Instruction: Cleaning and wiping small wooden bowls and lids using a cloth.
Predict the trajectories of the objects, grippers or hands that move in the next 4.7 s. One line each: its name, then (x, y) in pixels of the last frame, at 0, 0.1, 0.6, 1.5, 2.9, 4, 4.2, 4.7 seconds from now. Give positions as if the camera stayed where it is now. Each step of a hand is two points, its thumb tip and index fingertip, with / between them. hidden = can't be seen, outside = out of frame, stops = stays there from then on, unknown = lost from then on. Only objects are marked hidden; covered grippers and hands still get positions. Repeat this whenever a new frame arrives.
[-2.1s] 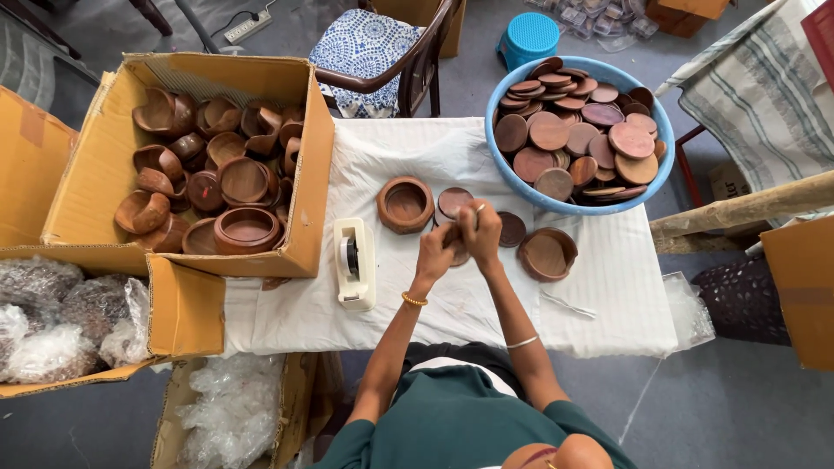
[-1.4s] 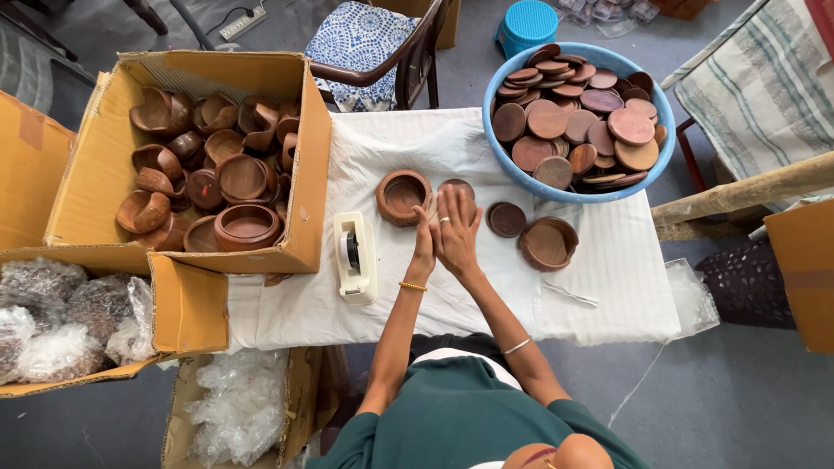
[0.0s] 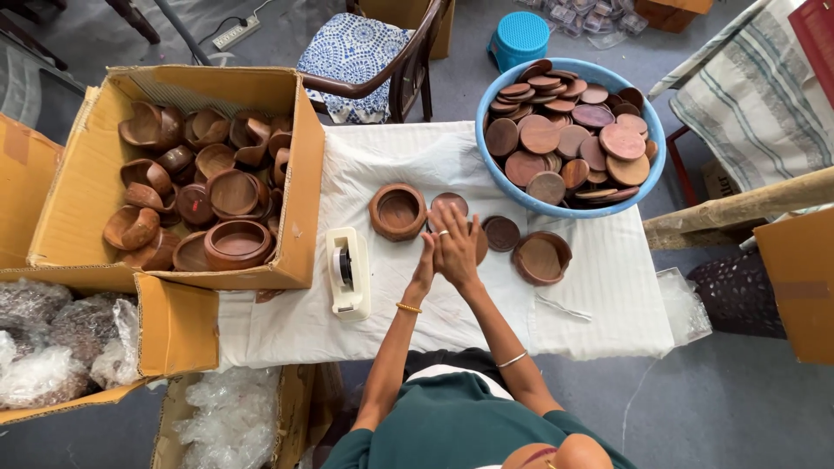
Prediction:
round wooden lid: (467, 244) (447, 250) (462, 234) (464, 243) (439, 232) (431, 241) (447, 241) (445, 247)
left hand: (419, 235)/(443, 226) (420, 239)/(453, 230) (414, 235)/(433, 214) (424, 241)/(442, 243) (405, 233)/(425, 219) (406, 240)/(427, 224) (400, 245)/(417, 224) (456, 264)/(457, 245)
right hand: (432, 235)/(428, 210) (444, 225)/(442, 203) (428, 238)/(422, 211) (432, 243)/(422, 226) (418, 246)/(407, 223) (430, 248)/(426, 221) (416, 251)/(402, 237) (440, 230)/(444, 216)

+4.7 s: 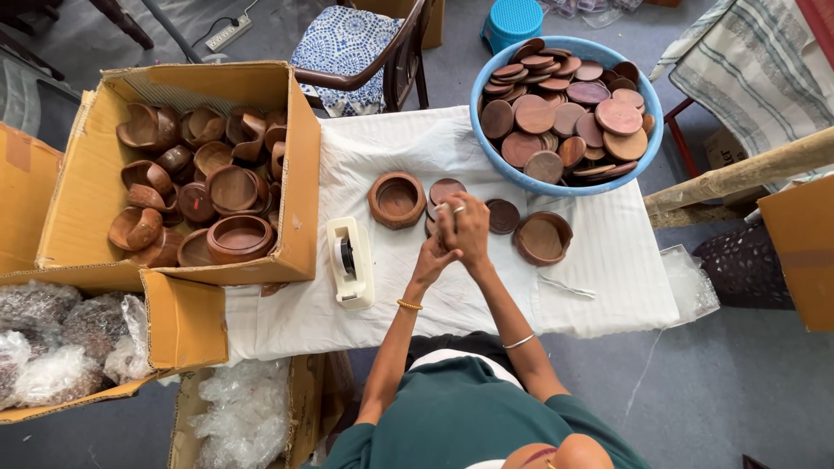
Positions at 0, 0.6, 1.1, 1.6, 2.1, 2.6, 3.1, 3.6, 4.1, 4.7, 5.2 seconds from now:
round wooden lid: (444, 232) (444, 239) (445, 221) (433, 238) (434, 214) (420, 212) (445, 224) (446, 219) (441, 222) stops
small beige cloth: hidden hidden (462, 238) (439, 215) (452, 226) (417, 233) (483, 206) (445, 219) (448, 194) (440, 213) (437, 211)
left hand: (456, 248)/(457, 229) (454, 250)/(453, 238) (446, 228)/(442, 216) (440, 238)/(436, 230) (435, 223)/(427, 214) (402, 204)/(420, 185) (415, 214)/(437, 207) (424, 215)/(436, 205) stops
right hand: (438, 213)/(441, 199) (448, 221)/(444, 221) (481, 217)/(453, 227) (443, 225)/(453, 207) (464, 212)/(452, 214) (426, 243)/(431, 226) (470, 218)/(495, 196) (454, 239)/(439, 219) (457, 216)/(445, 197) (445, 223)/(438, 204) (441, 220)/(441, 208)

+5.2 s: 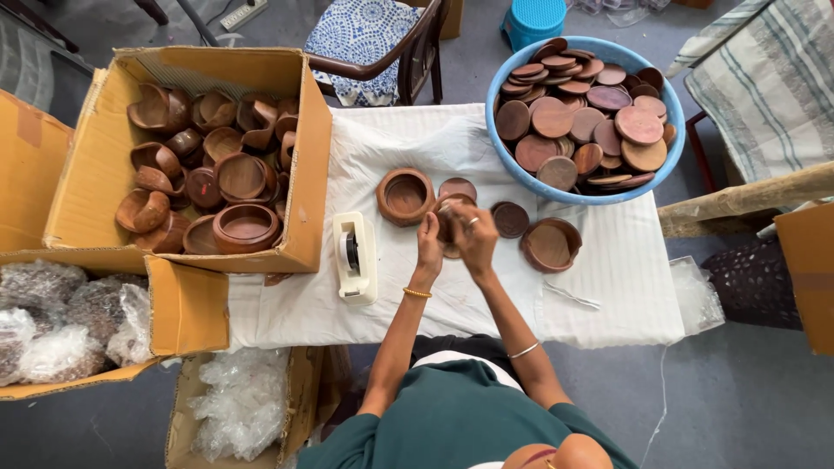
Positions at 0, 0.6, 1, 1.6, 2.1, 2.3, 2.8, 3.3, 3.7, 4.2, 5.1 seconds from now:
round wooden lid: (447, 220) (449, 224) (461, 219) (459, 220) (440, 229) (439, 225) (436, 229) (442, 232) (438, 235) (433, 213) (447, 230)
small beige cloth: (447, 208) (456, 209) (442, 219) (444, 222) (447, 227) (435, 235) (446, 223) (453, 213) (428, 239) (431, 234) (441, 219)
left hand: (430, 211)/(443, 195) (432, 216)/(447, 207) (425, 212)/(448, 211) (433, 218)/(457, 214) (417, 216)/(445, 208) (422, 215)/(446, 201) (405, 218)/(443, 200) (413, 219)/(448, 205) (401, 223)/(440, 205) (400, 199)/(431, 183) (420, 213)/(457, 201)
right hand: (450, 217)/(452, 205) (460, 219)/(459, 200) (445, 232)/(444, 214) (452, 232)/(445, 217) (457, 233)/(455, 216) (442, 240)/(436, 226) (452, 231)/(450, 214) (457, 219)/(456, 202) (430, 246)/(422, 231) (444, 238)/(439, 222) (445, 231)/(443, 215)

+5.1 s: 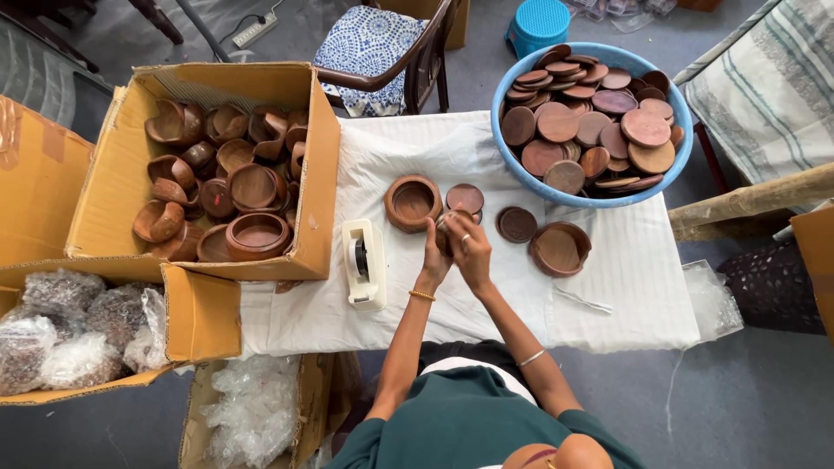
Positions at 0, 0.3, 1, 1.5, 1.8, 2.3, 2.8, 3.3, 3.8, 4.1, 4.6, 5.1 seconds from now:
round wooden lid: (450, 233) (443, 222) (447, 226) (447, 219) (443, 223) (437, 215) (434, 219) (437, 221) stops
small beige cloth: (443, 223) (459, 215) (450, 209) (450, 211) (449, 212) (437, 229) (448, 229) (452, 217) (460, 208) (431, 233) (438, 239) (441, 233)
left hand: (422, 217)/(459, 204) (417, 212)/(444, 196) (425, 216)/(454, 201) (418, 210)/(446, 193) (419, 214)/(445, 198) (409, 211)/(438, 193) (407, 212)/(433, 191) (411, 212)/(436, 193) (415, 216)/(437, 196) (418, 223)/(438, 220) (411, 213)/(435, 194) (410, 214)/(438, 195)
right hand: (447, 234)/(445, 218) (461, 224)/(459, 207) (459, 219)/(458, 203) (446, 230)/(441, 219) (455, 219)/(452, 205) (450, 234)/(442, 222) (451, 234)/(448, 223) (456, 227)/(454, 213) (461, 215)/(460, 201) (434, 239)/(429, 228) (445, 247)/(442, 231) (450, 244)/(447, 223)

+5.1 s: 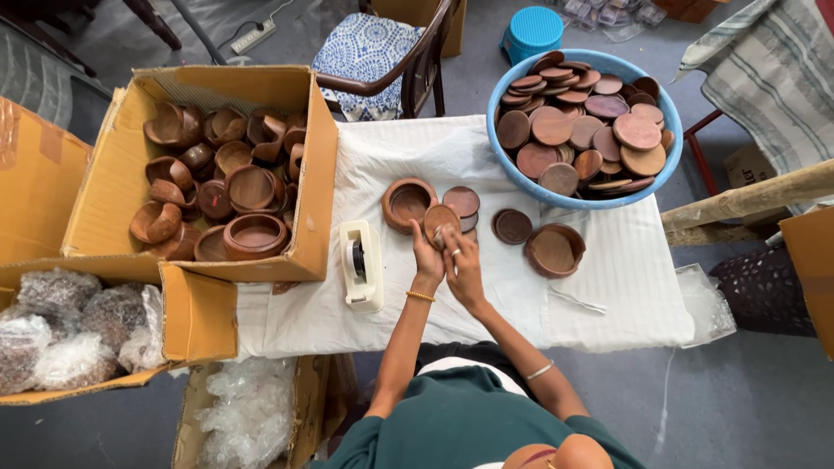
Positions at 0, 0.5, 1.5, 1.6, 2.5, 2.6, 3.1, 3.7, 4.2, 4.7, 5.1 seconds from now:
round wooden lid: (442, 225) (446, 232) (447, 245) (449, 246) (445, 240) (452, 243) (451, 241) (452, 243) (445, 241) stops
small beige cloth: (442, 237) (458, 236) (447, 229) (454, 224) (454, 248) (443, 253) (464, 262) (464, 227) (447, 221) hidden hidden
left hand: (411, 218)/(438, 199) (419, 221)/(443, 204) (430, 223)/(466, 221) (428, 224)/(462, 220) (416, 228)/(450, 217) (419, 227)/(457, 217) (424, 230)/(448, 214) (437, 233)/(450, 217) (422, 230)/(450, 215) (408, 223)/(453, 205) (406, 227)/(446, 204)
right hand: (450, 248)/(448, 227) (465, 244)/(462, 223) (451, 244)/(448, 232) (457, 236)/(454, 223) (456, 254)/(456, 241) (444, 264)/(442, 250) (467, 247)/(470, 235) (465, 234)/(467, 223) (449, 233)/(446, 216) (429, 255)/(437, 223) (420, 266)/(432, 224)

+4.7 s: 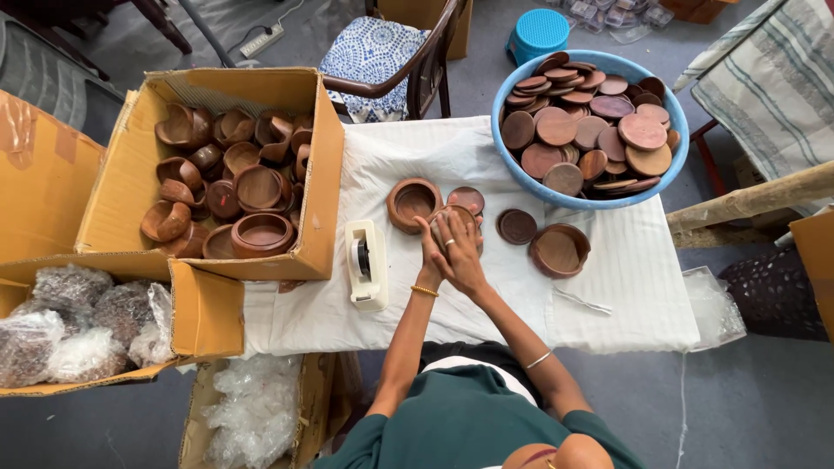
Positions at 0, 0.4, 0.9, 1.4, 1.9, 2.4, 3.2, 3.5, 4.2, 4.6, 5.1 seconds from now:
round wooden lid: (455, 227) (451, 231) (454, 229) (452, 230) (443, 235) (449, 212) (450, 230) (450, 223) (403, 206) stops
small beige cloth: hidden hidden hidden (458, 212) (441, 232) (458, 247) (454, 220) (474, 225) (459, 278) stops
left hand: (411, 218)/(455, 200) (409, 222)/(449, 198) (404, 221)/(455, 202) (456, 228)/(462, 215) (449, 242)/(450, 230) (450, 217)/(444, 206) (442, 232)/(444, 217) (441, 226)/(439, 216) (405, 207)/(393, 203) (406, 213)/(394, 204) (475, 227)/(468, 197)
right hand: (432, 249)/(439, 217) (423, 261)/(434, 219) (432, 254)/(433, 219) (459, 216)/(455, 200) (444, 238)/(429, 218) (466, 223)/(457, 212) (459, 228)/(444, 213) (467, 219)/(467, 204) (453, 268)/(452, 264) stops

